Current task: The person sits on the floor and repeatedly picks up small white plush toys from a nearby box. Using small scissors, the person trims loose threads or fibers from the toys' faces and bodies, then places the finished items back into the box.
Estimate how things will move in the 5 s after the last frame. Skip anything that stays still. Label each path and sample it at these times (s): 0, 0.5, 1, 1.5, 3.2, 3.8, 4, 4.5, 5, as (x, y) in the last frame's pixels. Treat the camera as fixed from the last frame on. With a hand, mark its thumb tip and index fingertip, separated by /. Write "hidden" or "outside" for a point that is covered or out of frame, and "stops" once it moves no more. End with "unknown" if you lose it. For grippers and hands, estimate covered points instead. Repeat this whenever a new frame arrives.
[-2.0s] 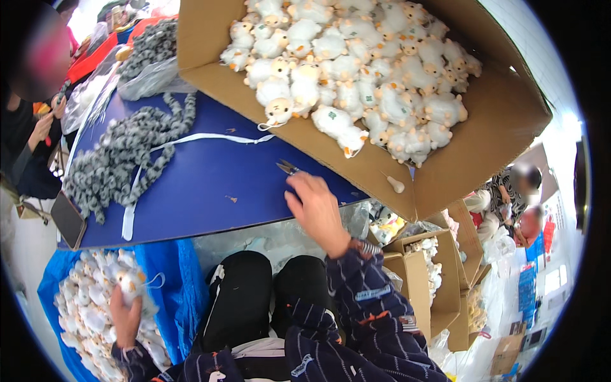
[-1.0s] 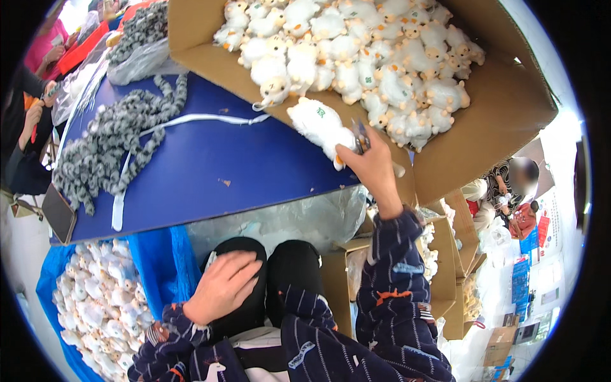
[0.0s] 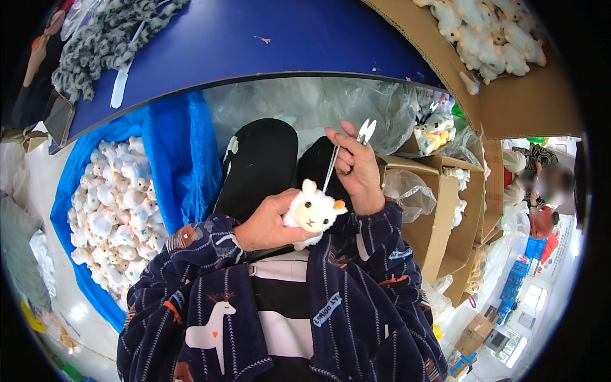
small metal thread snips: (364, 137) (338, 164) (332, 190) (329, 186) (339, 190) (368, 162) (324, 157) (313, 159) (304, 155)
white plush sheep toy: (313, 212) (298, 185) (300, 180) (302, 183) (316, 152) (314, 148) (287, 164) (278, 168) (251, 175)
left hand: (315, 234)/(318, 203) (308, 201)/(308, 178) (310, 194)/(302, 163) (301, 190)/(298, 165) (309, 150)/(302, 150) (296, 161)/(299, 155) (259, 163)/(261, 158) (273, 174)/(272, 149) (224, 165)/(227, 146)
right hand: (342, 136)/(343, 124) (317, 171)/(316, 169) (314, 190)/(318, 170) (311, 185)/(317, 169) (324, 188)/(332, 174) (337, 165)/(343, 148) (306, 167)/(313, 144) (294, 166)/(297, 159) (292, 161)/(298, 132)

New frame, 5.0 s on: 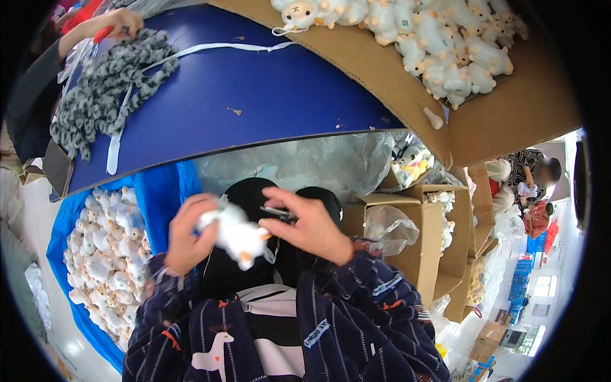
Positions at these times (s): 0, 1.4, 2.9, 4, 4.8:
small metal thread snips: (279, 213) (348, 236) (328, 245) (334, 213) (294, 230)
white plush sheep toy: (299, 12) (282, 238) (288, 248) (289, 228) (288, 225)
left hand: (210, 224)/(212, 207) (293, 256)/(285, 226) (270, 250)/(274, 247) (290, 243)/(282, 222) (291, 238)/(284, 218)
right hand: (269, 219)/(273, 192) (321, 233)/(322, 216) (310, 252)/(307, 245) (315, 218)/(315, 208) (295, 236)/(293, 222)

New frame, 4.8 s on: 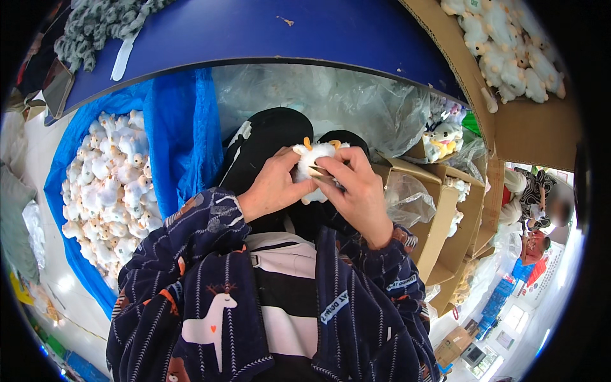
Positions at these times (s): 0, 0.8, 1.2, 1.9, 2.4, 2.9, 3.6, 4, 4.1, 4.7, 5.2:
small metal thread snips: (324, 174) (334, 197) (342, 185) (355, 157) (323, 195) (302, 209) (338, 163) (327, 169) (333, 174) (317, 195) (305, 181)
white plush sheep toy: (314, 167) (318, 156) (320, 155) (320, 152) (320, 147) (313, 155) (303, 172) (281, 169) (283, 168) (279, 163) (266, 154)
left hand: (316, 183)/(311, 159) (304, 187)/(306, 160) (306, 179)/(309, 168) (303, 186)/(309, 170) (296, 179)/(294, 173) (289, 193)/(288, 186) (270, 172)/(270, 164) (265, 174)/(266, 144) (263, 168)/(262, 143) (277, 173)/(262, 137) (251, 143)/(242, 128)
right hand: (323, 181)/(325, 164) (325, 193)/(330, 176) (325, 183)/(331, 173) (331, 166)/(335, 161) (315, 193)/(322, 176) (306, 205)/(305, 193) (322, 165)/(327, 142) (308, 173)/(313, 155) (310, 185)/(320, 157) (298, 194)/(311, 162) (283, 185)/(296, 152)

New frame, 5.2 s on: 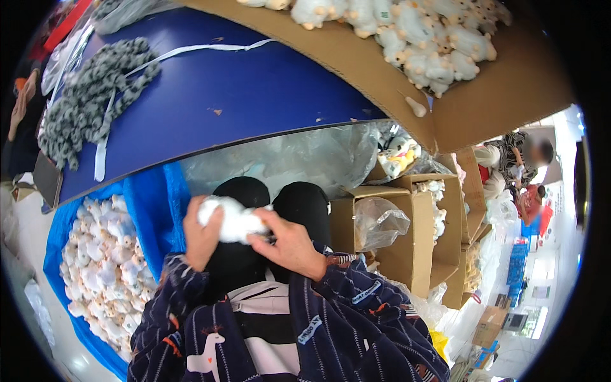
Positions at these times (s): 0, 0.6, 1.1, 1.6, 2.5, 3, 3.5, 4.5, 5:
small metal thread snips: (268, 236) (333, 8) (293, 236) (312, 235) (318, 206) (311, 191) (313, 218) (303, 242) (305, 223)
white plush sheep toy: (315, 11) outside (256, 180) (275, 237) (283, 227) (282, 220) (278, 215) (280, 212) (277, 199)
left hand: (218, 214)/(208, 202) (157, 242)/(148, 224) (261, 203)/(253, 172) (272, 249)/(273, 224) (269, 226)/(270, 215) (280, 230)/(272, 211) (274, 225)/(274, 206) (276, 232)/(261, 196) (274, 222)/(276, 210)
right hand: (251, 244)/(254, 214) (320, 13)/(330, 13) (285, 219)/(281, 210) (291, 238)/(293, 226) (298, 211)/(295, 213) (292, 194)/(289, 195) (293, 216)/(292, 204) (292, 239)/(300, 221) (290, 220)/(295, 211)

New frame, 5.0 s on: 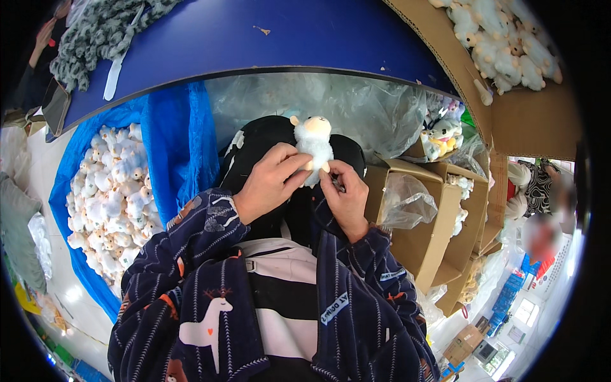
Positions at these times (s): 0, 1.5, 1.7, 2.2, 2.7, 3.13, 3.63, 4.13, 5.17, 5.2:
small metal thread snips: (337, 181) (332, 173) (336, 179) (340, 163) (355, 159) (351, 153) (330, 179) (333, 186) (341, 205) (333, 213)
white plush sheep toy: (313, 147) (311, 144) (309, 158) (309, 163) (310, 153) (308, 147) (289, 153) (138, 167) hidden hidden
white plush sheep toy: hidden hidden hidden hidden hidden hidden hidden outside (320, 102) (308, 123)
left hand: (304, 173)/(309, 159) (297, 163)/(297, 159) (295, 176)/(299, 163) (300, 173)/(301, 161) (300, 153)/(300, 142) (297, 149)/(303, 122) (281, 152)/(268, 126) (120, 164)/(112, 142) (292, 114)/(314, 102) (295, 124)/(314, 111)
right hand: (321, 173)/(329, 165) (316, 173)/(320, 161) (315, 179)/(320, 172) (315, 170)/(321, 166) (329, 162)/(329, 150) (327, 158)/(331, 142) (304, 178)/(313, 154) (350, 107)/(360, 79) (354, 163)/(359, 153) (341, 182)/(343, 176)

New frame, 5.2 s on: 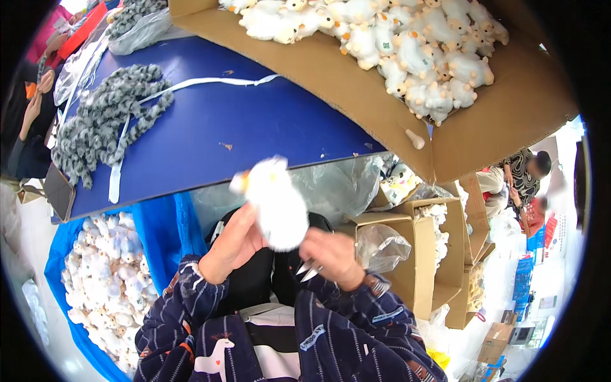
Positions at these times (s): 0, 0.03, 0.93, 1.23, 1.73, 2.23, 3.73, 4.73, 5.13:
small metal thread snips: (309, 269) (306, 276) (321, 238) (322, 235) (318, 234) (298, 256) (320, 234) (321, 221) (309, 232)
white plush sheep toy: (274, 203) (268, 219) (282, 260) (284, 261) (283, 257) (283, 254) (285, 234) (283, 230) (235, 247)
left hand: (259, 209)/(275, 193) (263, 216)/(276, 200) (281, 273)/(269, 256) (279, 271)/(279, 246) (275, 255)/(276, 247) (290, 263)/(278, 237) (281, 231)/(276, 223) (280, 246)/(281, 226) (213, 273)/(210, 255)
right hand: (314, 235)/(314, 228) (308, 251)/(308, 247) (299, 247)/(294, 234) (299, 244)/(295, 239) (299, 239)/(300, 241) (290, 259)/(299, 242) (299, 242)/(303, 234) (299, 234)/(300, 232) (289, 240)/(290, 239)

